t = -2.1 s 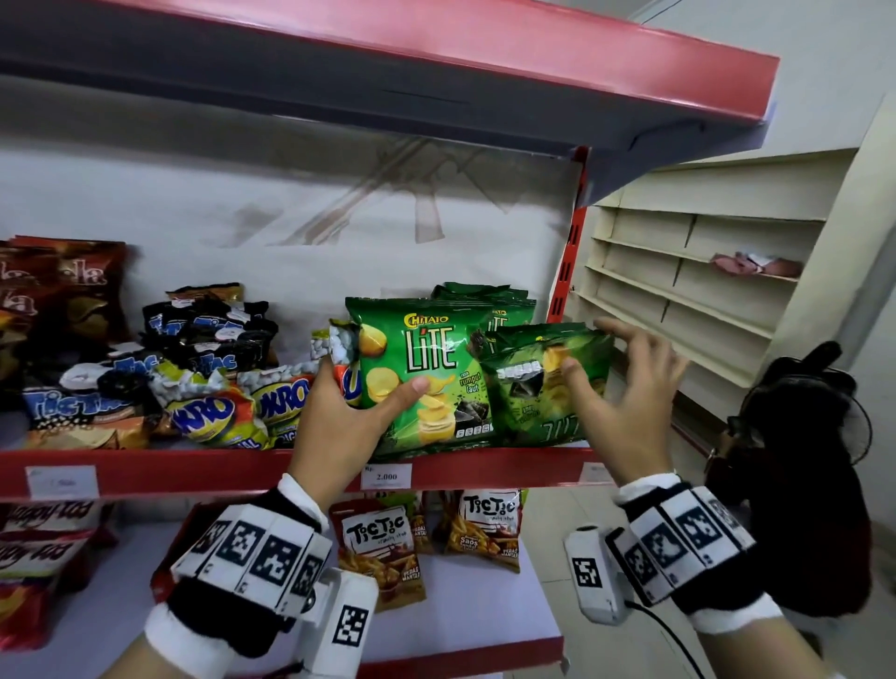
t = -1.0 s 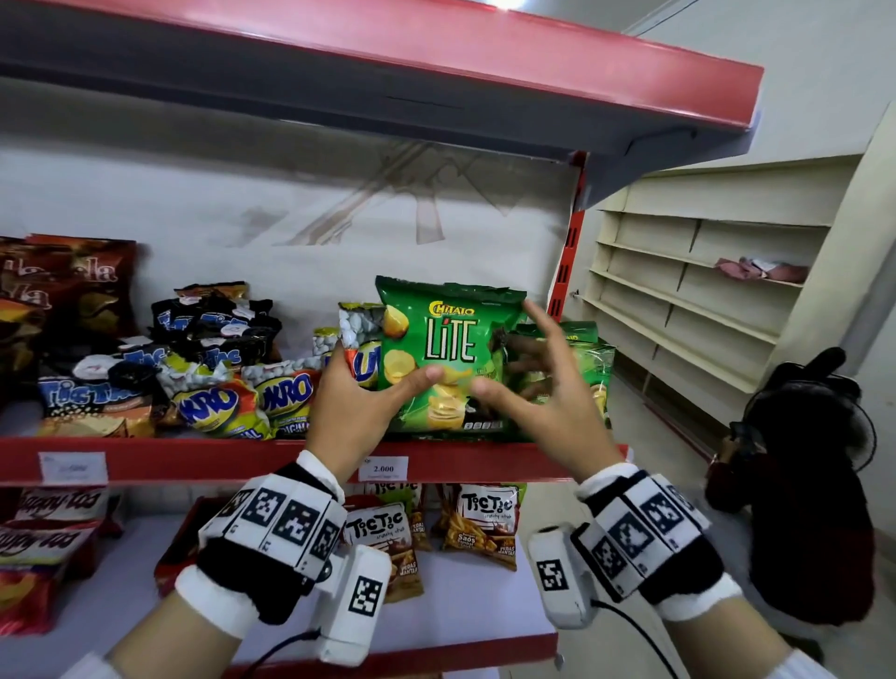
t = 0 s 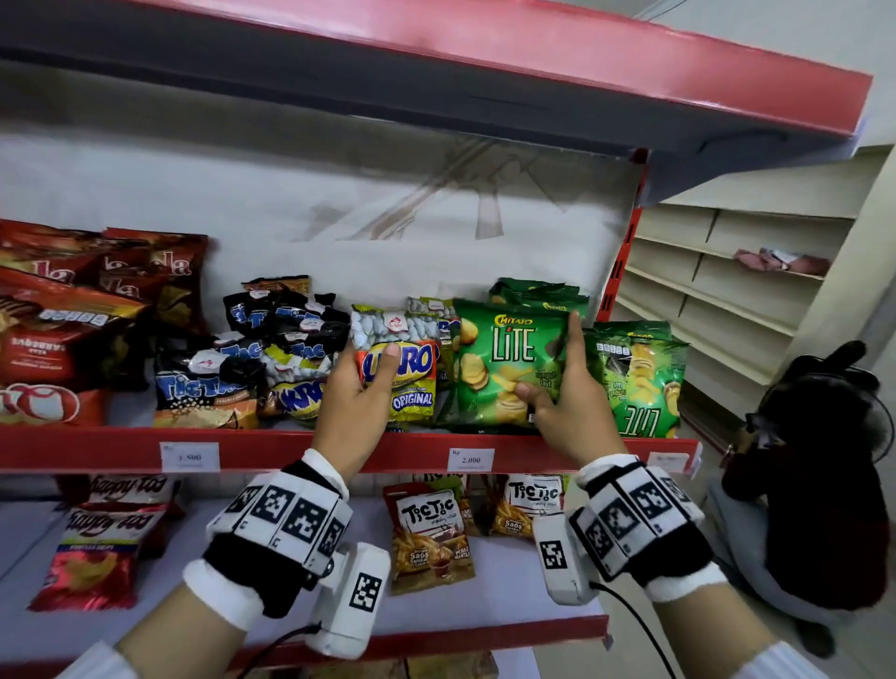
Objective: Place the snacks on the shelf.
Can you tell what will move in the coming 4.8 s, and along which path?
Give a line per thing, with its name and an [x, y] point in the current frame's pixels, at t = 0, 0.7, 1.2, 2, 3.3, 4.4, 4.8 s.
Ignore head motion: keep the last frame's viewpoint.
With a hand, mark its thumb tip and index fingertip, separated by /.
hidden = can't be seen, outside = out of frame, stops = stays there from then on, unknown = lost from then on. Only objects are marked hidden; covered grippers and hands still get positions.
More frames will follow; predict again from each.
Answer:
yellow Sukro snack packet: [396, 364] [408, 355] [365, 389] [365, 367] [390, 392] hidden hidden
yellow Sukro snack packet: [297, 384] [297, 384] [297, 384] [312, 367] [303, 406] hidden hidden
left hand: [393, 342]/[389, 330] [404, 336]/[392, 312] [318, 380]/[315, 361] [333, 414]/[335, 366] [287, 531]/[289, 528] outside outside
right hand: [519, 386]/[577, 308] [520, 368]/[579, 304] [387, 382]/[407, 361] [374, 351]/[392, 321] [347, 536]/[344, 500] outside outside

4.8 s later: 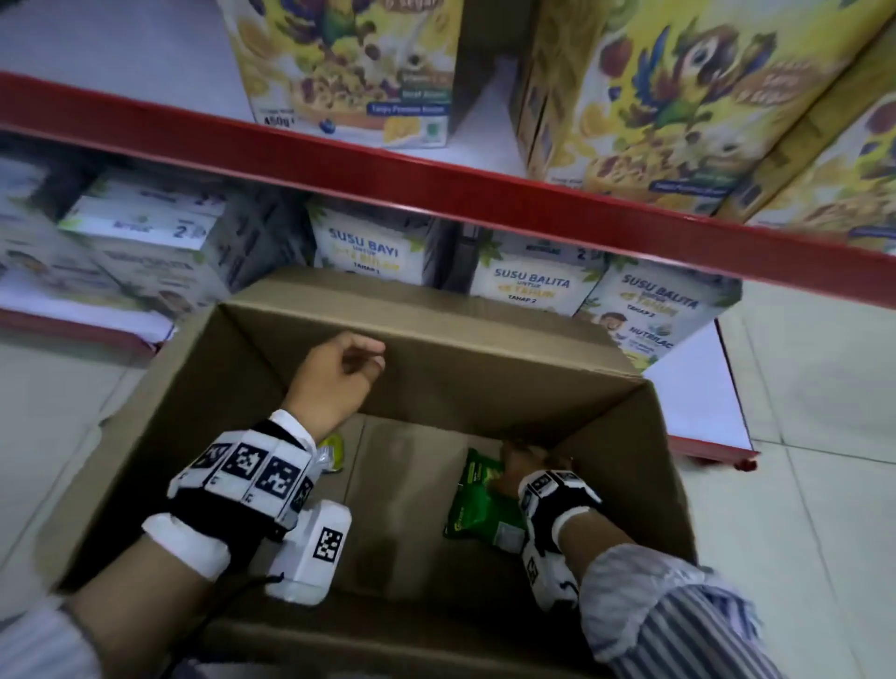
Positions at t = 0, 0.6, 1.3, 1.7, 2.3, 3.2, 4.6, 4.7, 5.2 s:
green Chitato Lite chip bag: [487, 504] [426, 410] [325, 357] [293, 354] [244, 323] outside outside hidden hidden
black and orange Tic Tac packet: hidden [499, 519] [499, 519] [492, 543] [409, 386] [65, 362] outside outside hidden
yellow Sukro snack packet: [330, 452] [330, 452] [330, 452] [330, 452] [330, 452] [291, 450] [472, 119] [482, 40] hidden
left hand: [375, 359]/[380, 349] [352, 323]/[359, 359] [316, 355]/[320, 312] [295, 355]/[297, 304] [256, 308]/[237, 260] [81, 347]/[43, 286] [234, 28]/outside outside unknown
right hand: [485, 481]/[502, 436] [448, 404]/[453, 374] [485, 461]/[476, 448] [487, 517]/[488, 485] [490, 394]/[463, 374] [307, 483]/[292, 421] [490, 40]/[459, 82] outside unknown

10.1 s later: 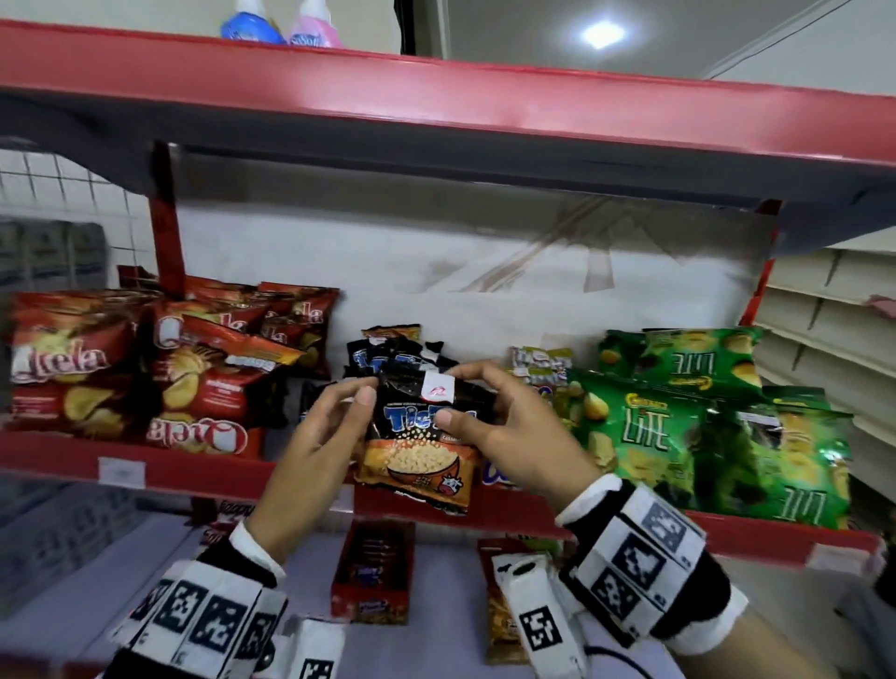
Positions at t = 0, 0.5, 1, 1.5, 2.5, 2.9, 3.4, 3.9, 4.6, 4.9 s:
yellow Sukro snack packet: hidden [426, 453] [495, 329] [499, 366] hidden hidden hidden hidden hidden hidden
black and orange Tic Tac packet: [419, 441] [346, 421] [351, 414] [360, 421] [371, 423] [368, 414] [367, 415] [363, 410] [365, 417] [344, 431]
black and orange Tic Tac packet: [392, 335] [392, 335] [392, 335] [392, 335] [392, 335] [392, 335] [389, 334] [390, 337] [416, 305] [364, 367]
left hand: [375, 403]/[388, 379] [342, 425]/[333, 383] [348, 418]/[328, 376] [361, 415]/[319, 389] [361, 422]/[331, 398] [353, 407]/[326, 383] [352, 406]/[334, 375] [352, 406]/[337, 375] [356, 405]/[330, 366] [356, 402]/[309, 338]
right hand: [436, 415]/[444, 383] [417, 480]/[412, 431] [510, 314]/[529, 297] [483, 326]/[488, 318] [385, 354]/[401, 318] [413, 315]/[410, 306] [408, 331]/[405, 321] [407, 337]/[410, 335] [400, 257]/[404, 263] [338, 330]/[347, 335]

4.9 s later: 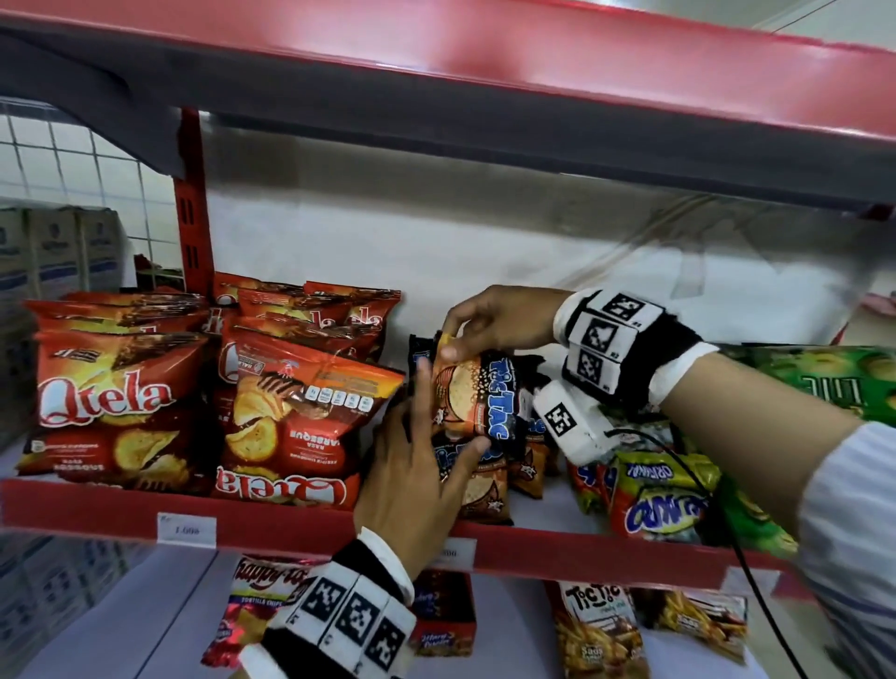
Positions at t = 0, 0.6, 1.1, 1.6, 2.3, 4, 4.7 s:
left hand: [486, 444]/[425, 366] [477, 449]/[454, 383] [476, 447]/[452, 421] [476, 449]/[451, 420] [478, 444]/[454, 401] [477, 446]/[451, 414] [477, 444]/[452, 411]
right hand: [441, 351]/[445, 354] [447, 348]/[446, 332] [446, 348]/[447, 320] [491, 337]/[483, 344] [452, 332]/[441, 339] [505, 384]/[491, 382] [483, 359]/[484, 339]

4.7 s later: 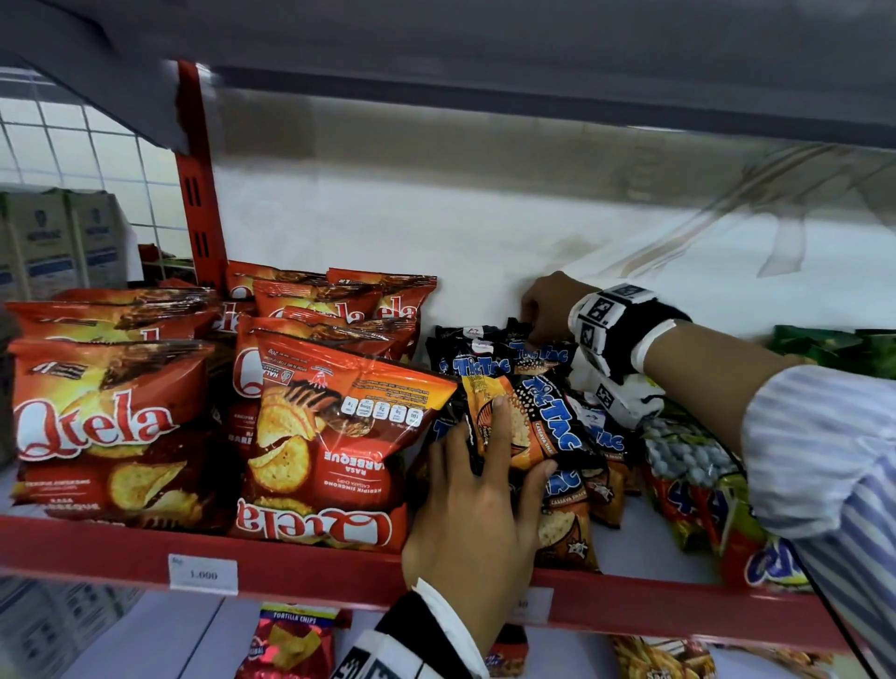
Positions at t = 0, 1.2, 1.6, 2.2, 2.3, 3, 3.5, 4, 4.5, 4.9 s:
black and orange Tic Tac packet: [529, 421] [530, 421] [529, 421] [529, 421] [531, 421] [598, 357] [565, 394] [574, 399] [550, 393] [570, 421]
left hand: [549, 468]/[509, 422] [550, 470]/[506, 419] [551, 471]/[506, 410] [552, 469]/[507, 403] [556, 476]/[507, 396] [537, 477]/[496, 457] [543, 484]/[519, 453] [547, 489]/[502, 440] [555, 490]/[511, 407] [554, 495]/[515, 442]
right hand: [532, 353]/[532, 330] [527, 346]/[512, 332] [554, 373]/[548, 369] [554, 362]/[553, 334] [528, 320]/[547, 310] [598, 348]/[586, 300] [560, 388]/[562, 356] [515, 363]/[540, 382] [545, 362]/[534, 353] [547, 377]/[536, 363]

